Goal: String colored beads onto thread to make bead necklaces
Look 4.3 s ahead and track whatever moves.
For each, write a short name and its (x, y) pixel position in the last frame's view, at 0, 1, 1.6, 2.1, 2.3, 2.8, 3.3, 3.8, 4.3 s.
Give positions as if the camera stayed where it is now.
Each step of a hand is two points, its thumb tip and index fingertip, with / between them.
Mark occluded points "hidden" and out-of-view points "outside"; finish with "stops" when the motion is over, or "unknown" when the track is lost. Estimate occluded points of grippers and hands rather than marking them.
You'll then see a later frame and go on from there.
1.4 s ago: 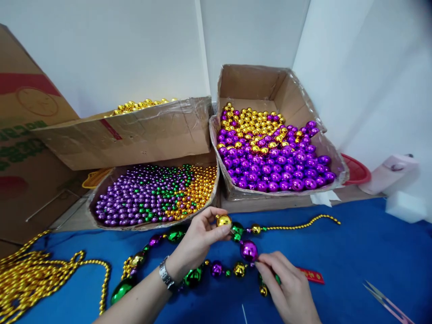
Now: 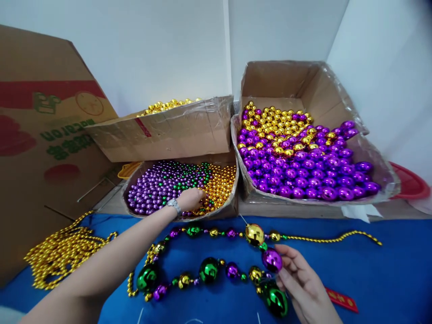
purple, green and gold bead necklace: (209, 270) (210, 271) (210, 272) (208, 271) (209, 270) (208, 271) (214, 273) (214, 284) (212, 291)
large gold bead: (254, 235) (243, 230) (244, 231) (244, 231) (243, 230) (241, 229) (253, 219) (261, 217) (260, 220)
small light purple bead: hidden (224, 208) (210, 194) (206, 193) (210, 193) (222, 211) (244, 212) (248, 221) (246, 226)
long beading needle: (244, 221) (233, 219) (234, 218) (234, 218) (233, 217) (230, 218) hidden hidden hidden
left hand: (205, 203)/(204, 203) (223, 208)/(226, 203) (210, 194)/(211, 189) (208, 191)/(209, 188) (210, 194)/(212, 190) (222, 208)/(226, 205) (244, 217)/(244, 207) (253, 225)/(249, 213) (250, 229)/(247, 218)
right hand: (281, 264)/(276, 248) (275, 263)/(272, 248) (277, 264)/(273, 249) (275, 263)/(272, 248) (275, 261)/(272, 246) (274, 260)/(270, 246) (296, 255)/(292, 236) (316, 267)/(311, 239) (320, 284)/(313, 249)

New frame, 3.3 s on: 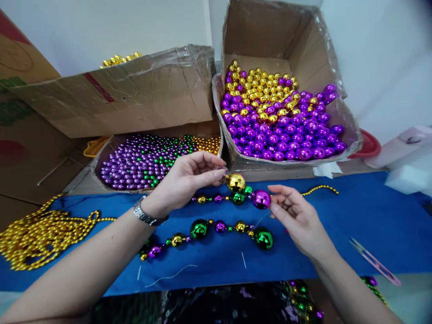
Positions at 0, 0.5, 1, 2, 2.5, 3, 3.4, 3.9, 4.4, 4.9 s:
purple, green and gold bead necklace: (199, 229) (199, 237) (197, 242) (205, 240) (199, 236) (194, 231) (194, 231) (194, 230) (197, 236) (196, 237)
large gold bead: (236, 183) (243, 177) (241, 178) (248, 182) (240, 181) (219, 173) (176, 167) (162, 181) stops
small light purple bead: (225, 172) (227, 175) (224, 177) (247, 176) (208, 150) hidden hidden hidden hidden hidden
long beading needle: hidden hidden hidden hidden (234, 172) (227, 173) (222, 173) (235, 173) (267, 207) (293, 217)
left hand: (225, 176)/(225, 167) (232, 177)/(229, 168) (228, 179)/(226, 170) (247, 179)/(246, 171) (210, 144)/(209, 140) (221, 173)/(222, 162) (206, 166)/(200, 148) (250, 182)/(261, 185) (271, 218)/(277, 232) (290, 230)/(290, 243)
right hand: (272, 205)/(269, 191) (287, 209)/(285, 190) (289, 220)/(286, 196) (297, 224)/(293, 205) (279, 212)/(276, 198) (248, 201)/(248, 189) (252, 202)/(252, 190) (264, 211)/(264, 199) (282, 231)/(276, 219) (289, 221)/(284, 217)

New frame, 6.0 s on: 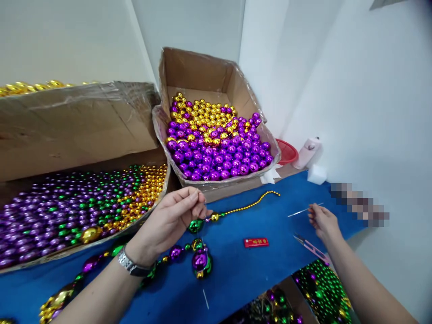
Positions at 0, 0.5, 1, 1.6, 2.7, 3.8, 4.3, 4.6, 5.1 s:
purple, green and gold bead necklace: (159, 263) (172, 258) (191, 251) (183, 230) (150, 252) (123, 285) (123, 303) (125, 287) (132, 292)
long beading needle: (302, 212) (302, 220) stops
piece of white thread: hidden hidden hidden hidden hidden (233, 225) (239, 190) (265, 140) (200, 225)
left hand: (201, 194)/(204, 203) (210, 156)/(209, 163) (245, 178)/(239, 185) (245, 208)/(247, 211) (201, 207)/(205, 211) (227, 232)/(226, 239) (239, 211)/(235, 222) (235, 222)/(229, 234) (266, 260)/(259, 270)
right hand: (311, 205)/(310, 204) (308, 211)/(308, 210) (251, 189)/(240, 184) (246, 207)/(241, 210) (262, 200)/(260, 203) (247, 222)/(247, 239) (240, 115)/(247, 131) unknown

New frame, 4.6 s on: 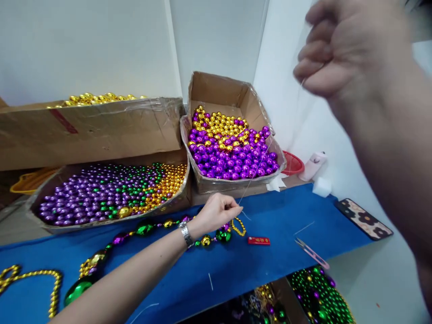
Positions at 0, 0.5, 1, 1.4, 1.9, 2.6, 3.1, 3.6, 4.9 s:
purple, green and gold bead necklace: (162, 238) (161, 249) (162, 244) (167, 240) (168, 239) (169, 239) (167, 239) (165, 240) (155, 250)
piece of white thread: (270, 144) (223, 191) (265, 210) stops
left hand: (243, 206)/(237, 216) (266, 242)/(260, 250) (239, 216)/(236, 226) (237, 220)/(242, 217) (229, 223)/(247, 213) (234, 223)/(246, 213) (226, 223)/(231, 221) (210, 215)/(213, 225) (214, 244)/(216, 256)
right hand: (317, 12)/(337, 17) (154, 107)/(150, 127) (239, 220)/(238, 224) (243, 230)/(243, 236) (237, 222)/(231, 234) (236, 218)/(229, 228) (234, 226)/(235, 235) (235, 235)/(234, 246) (259, 221)/(260, 226)

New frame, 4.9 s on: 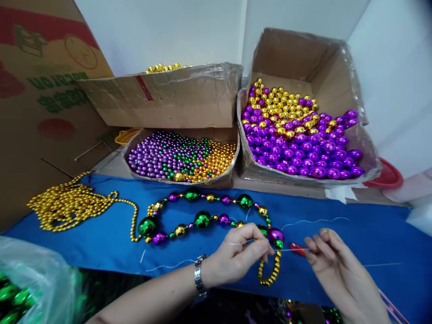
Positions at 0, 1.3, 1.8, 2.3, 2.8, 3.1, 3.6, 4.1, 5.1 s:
purple, green and gold bead necklace: (203, 220) (230, 250) (226, 248) (227, 242) (227, 247) (224, 250) (223, 246) (223, 218) (221, 236)
left hand: (269, 243)/(267, 255) (348, 110)/(325, 141) (314, 185)/(301, 199) (327, 229)/(316, 235) (315, 222)/(305, 230) (315, 216)/(303, 224) (301, 224)/(296, 229) (303, 199)/(295, 211) (294, 213)/(281, 221)
right hand: (325, 234)/(325, 242) (331, 173)/(349, 190) (308, 201)/(322, 212) (295, 243)/(303, 248) (293, 235)/(283, 236) (292, 233)/(305, 249) (288, 227)/(309, 239) (300, 221)/(305, 233) (290, 214)/(283, 199)

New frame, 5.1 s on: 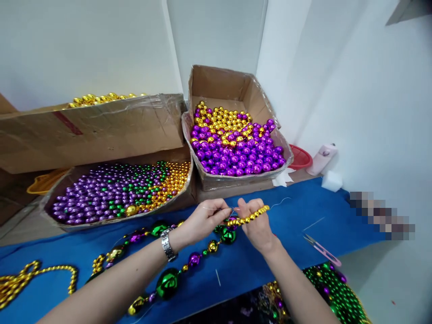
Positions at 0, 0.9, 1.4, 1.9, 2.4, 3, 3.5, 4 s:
purple, green and gold bead necklace: (179, 257) (167, 256) (163, 261) (162, 256) (161, 256) (161, 257) (163, 256) (165, 256)
left hand: (234, 210)/(228, 220) (226, 226)/(226, 235) (208, 219)/(209, 228) (212, 221)/(212, 218) (207, 224)/(206, 224) (214, 231)/(220, 225) (188, 213)/(188, 221) (191, 218)/(191, 229)
right hand: (240, 211)/(231, 201) (231, 223)/(226, 220) (235, 211)/(230, 216) (226, 219)/(221, 224) (219, 214)/(217, 213) (221, 222)/(222, 232) (251, 208)/(248, 219) (245, 218)/(248, 231)

